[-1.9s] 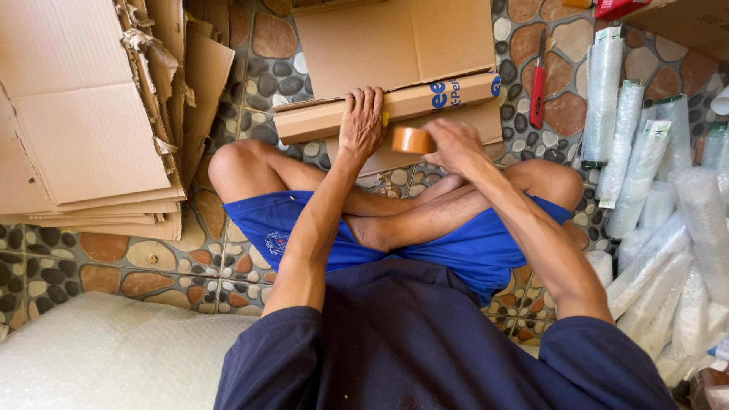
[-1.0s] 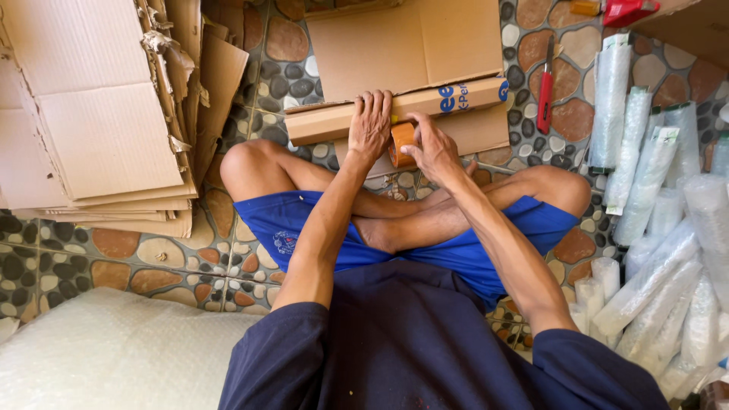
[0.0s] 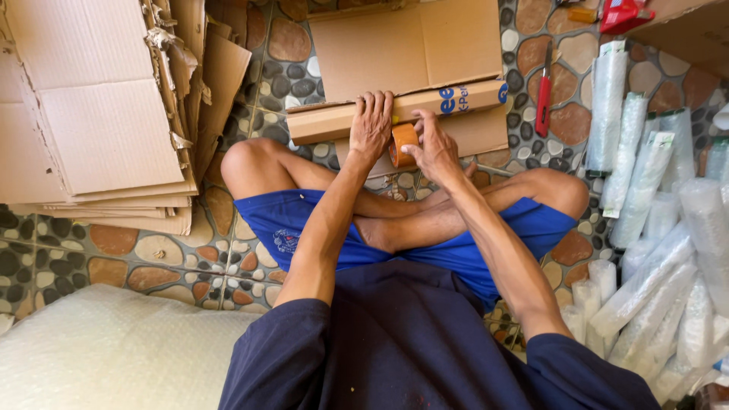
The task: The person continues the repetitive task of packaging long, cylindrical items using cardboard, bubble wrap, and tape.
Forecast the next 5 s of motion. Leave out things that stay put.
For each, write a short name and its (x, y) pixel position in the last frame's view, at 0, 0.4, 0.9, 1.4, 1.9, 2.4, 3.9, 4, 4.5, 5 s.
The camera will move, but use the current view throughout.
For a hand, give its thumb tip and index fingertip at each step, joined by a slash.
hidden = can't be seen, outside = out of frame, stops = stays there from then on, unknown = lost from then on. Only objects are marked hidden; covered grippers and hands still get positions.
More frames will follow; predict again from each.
rolled cardboard package with blue lettering: (396, 110) (398, 110) (396, 111) (397, 110) (395, 111) (397, 110) (397, 73) (418, 79) (434, 133) (370, 120)
orange packing tape roll: (404, 145) (404, 145) (404, 145) (402, 146) (404, 145) (414, 141) (439, 151) (457, 151) (443, 169) (379, 155)
left hand: (386, 122)/(390, 94) (384, 120)/(390, 95) (387, 121)/(391, 93) (386, 121)/(391, 92) (382, 124)/(390, 94) (401, 142)/(392, 93) (396, 104)/(378, 78) (420, 127)/(396, 92) (435, 129)/(423, 152) (388, 125)/(376, 108)
right hand: (403, 154)/(414, 118) (404, 152)/(414, 118) (416, 148)/(419, 120) (415, 161)/(408, 137) (411, 147)/(409, 145) (421, 137)/(426, 136) (427, 157)/(443, 161) (442, 153)/(452, 163) (432, 155)/(444, 167) (364, 156)/(365, 151)

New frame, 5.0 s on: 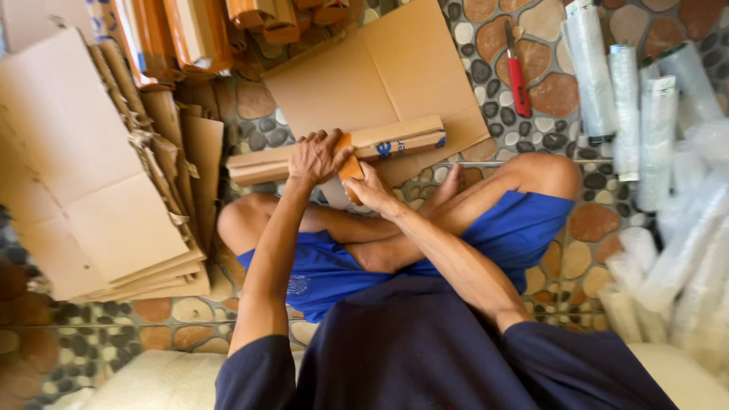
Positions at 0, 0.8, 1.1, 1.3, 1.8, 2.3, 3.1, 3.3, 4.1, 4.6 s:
rolled cardboard package with blue lettering: (339, 150) (342, 150) (349, 139) (350, 145) (361, 129) (275, 150) (286, 143) (283, 137) (317, 177) (309, 192)
orange packing tape roll: (354, 182) (450, 134) (456, 127) (467, 137) (418, 151) (369, 176) (403, 169) (419, 169) (353, 171) (350, 208)
left hand: (356, 151)/(344, 136) (358, 143)/(341, 138) (441, 141)/(440, 98) (425, 161)/(430, 113) (337, 99)/(324, 54) (174, 132)/(189, 101) (386, 187)/(393, 146) (399, 195)/(405, 151) (312, 134)/(232, 58) (287, 189)/(299, 141)
right hand: (340, 187)/(341, 181) (429, 143)/(456, 145) (426, 140)/(446, 141) (445, 137)/(450, 138) (408, 104)/(425, 134) (361, 184)/(377, 178) (389, 175)/(407, 176) (407, 176)/(418, 174) (342, 140)/(372, 162) (316, 194)/(352, 205)

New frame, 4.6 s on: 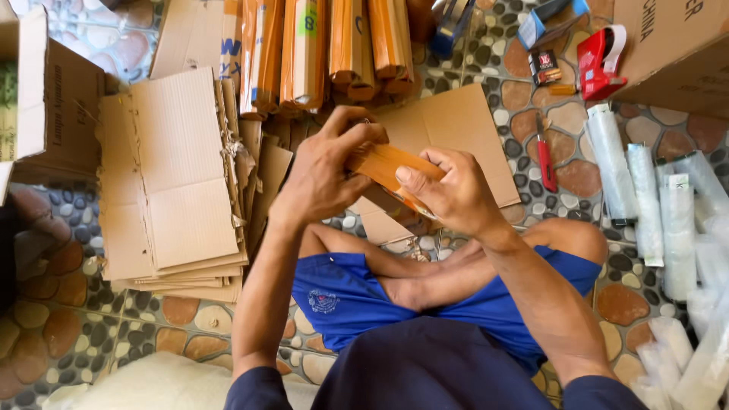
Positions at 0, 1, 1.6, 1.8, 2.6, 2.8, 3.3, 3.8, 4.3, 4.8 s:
rolled cardboard package with blue lettering: (382, 188) (329, 185) (322, 203) (329, 208) (360, 215) (358, 212) (376, 200) (360, 152) (348, 122) (337, 74)
orange packing tape roll: (424, 188) (390, 203) (426, 220) (440, 218) (496, 219) stops
red utility knife: (544, 158) (544, 158) (544, 158) (544, 158) (542, 159) (530, 157) (472, 226) (436, 191) stops
cardboard sheet with yellow sticker: (439, 139) (439, 139) (439, 139) (439, 139) (439, 139) (439, 139) (439, 139) (439, 139) (439, 139) (422, 154)
left hand: (364, 185)/(385, 146) (283, 141)/(286, 129) (369, 226)/(364, 192) (424, 237)/(439, 191) (443, 242)/(466, 224) (437, 243)/(465, 221) (450, 227)/(475, 203) (351, 76)/(344, 55) (336, 121)/(296, 81) (401, 203)/(355, 189)
right hand: (394, 182)/(416, 199) (383, 217)/(394, 214) (411, 223)/(433, 227) (418, 221)/(440, 223) (519, 170)/(553, 152) (527, 168)/(526, 166) (482, 241)/(477, 217) (405, 250)/(426, 216) (365, 206)/(384, 167) (317, 56)/(359, 37)

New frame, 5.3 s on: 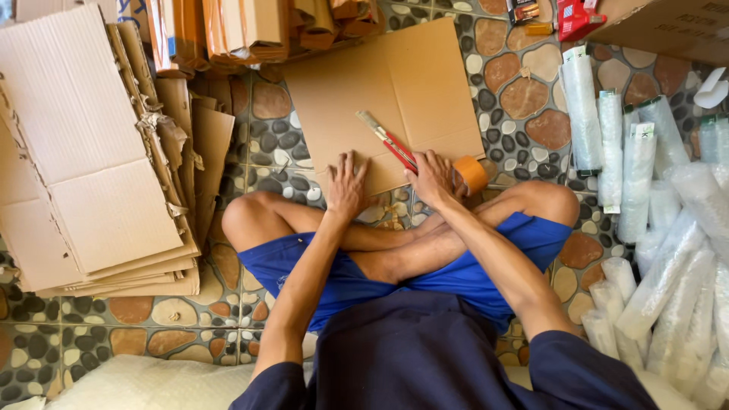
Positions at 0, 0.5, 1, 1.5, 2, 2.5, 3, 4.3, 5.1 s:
orange packing tape roll: (468, 175) (498, 164) (512, 165) stops
red utility knife: (393, 146) (478, 91) (500, 94) stops
cardboard sheet with yellow sticker: (385, 105) (385, 108) (376, 125) (372, 126) (373, 124) (367, 115) (370, 120) (386, 125) (371, 128)
bubble-wrapped cylindrical item: (582, 110) (582, 110) (582, 110) (582, 110) (582, 110) (582, 110) (582, 110) (599, 102) (368, 162)
left hand: (382, 208)/(372, 161) (364, 175)/(372, 148) (353, 181)/(351, 184) (363, 194)/(360, 150) (364, 184)/(359, 181) (309, 174)/(309, 177) (317, 188)/(323, 184) (358, 200)/(352, 161) (390, 190)/(370, 180)
right hand: (402, 174)/(409, 154) (490, 115)/(498, 97) (391, 183)/(399, 179) (383, 164)/(391, 154) (399, 180)/(402, 181) (429, 176)/(434, 175) (432, 182)/(434, 181) (575, 150)/(609, 134) (396, 176)/(387, 156)

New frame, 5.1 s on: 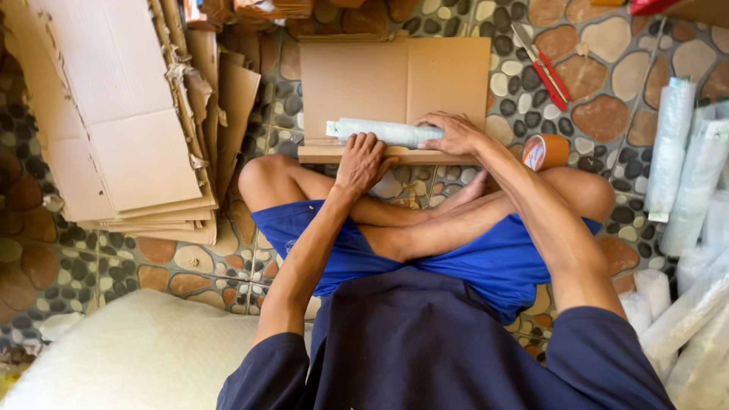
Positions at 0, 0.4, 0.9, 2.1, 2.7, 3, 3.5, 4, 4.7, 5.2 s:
orange packing tape roll: (546, 153) (546, 153) (546, 153) (546, 153) (546, 153) (546, 153) (546, 153) (546, 153) (546, 153) (531, 138)
cardboard sheet with yellow sticker: (394, 98) (390, 100) (392, 98) (394, 119) (395, 110) (398, 103) (399, 106) (400, 104) (390, 128) (397, 136)
left hand: (406, 165)/(386, 153) (403, 157)/(387, 144) (404, 118)/(382, 121) (401, 163)/(383, 140) (414, 129)/(393, 111) (418, 87)/(398, 59) (407, 82)/(391, 70) (407, 84)/(385, 90) (387, 159)/(394, 110) (396, 145)/(399, 126)
right hand: (414, 152)/(408, 130) (398, 156)/(398, 147) (401, 161)/(407, 123) (392, 162)/(414, 140) (398, 83)/(416, 78) (399, 73)/(419, 84) (401, 142)/(421, 93) (400, 135)/(413, 81) (390, 147)/(395, 114) (511, 107)/(531, 97)

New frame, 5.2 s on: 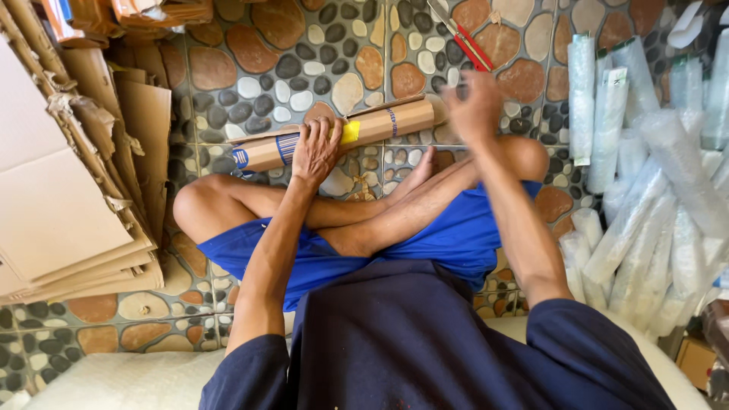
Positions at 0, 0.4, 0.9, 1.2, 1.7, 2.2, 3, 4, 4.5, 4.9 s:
orange packing tape roll: (465, 112) (429, 118) (367, 140) (358, 145) (358, 151) (371, 138) (360, 149) stops
cardboard sheet with yellow sticker: (338, 133) (326, 111) (327, 116) stops
left hand: (339, 142)/(338, 122) (348, 119)/(324, 93) (353, 139)/(324, 100) (337, 132)/(325, 100) (347, 142)/(329, 100) (365, 148)/(328, 103) (336, 132)/(328, 105) (353, 142)/(331, 104) (353, 140)/(331, 101) (341, 134)/(331, 104)
right hand: (443, 87)/(460, 75) (426, 124)/(430, 115) (357, 177)/(361, 155) (362, 163)/(358, 153) (374, 150)/(342, 135) (361, 162)/(387, 154) (357, 159)/(357, 125) (359, 158)/(359, 127) (370, 149)/(359, 131) (367, 167)/(359, 149)

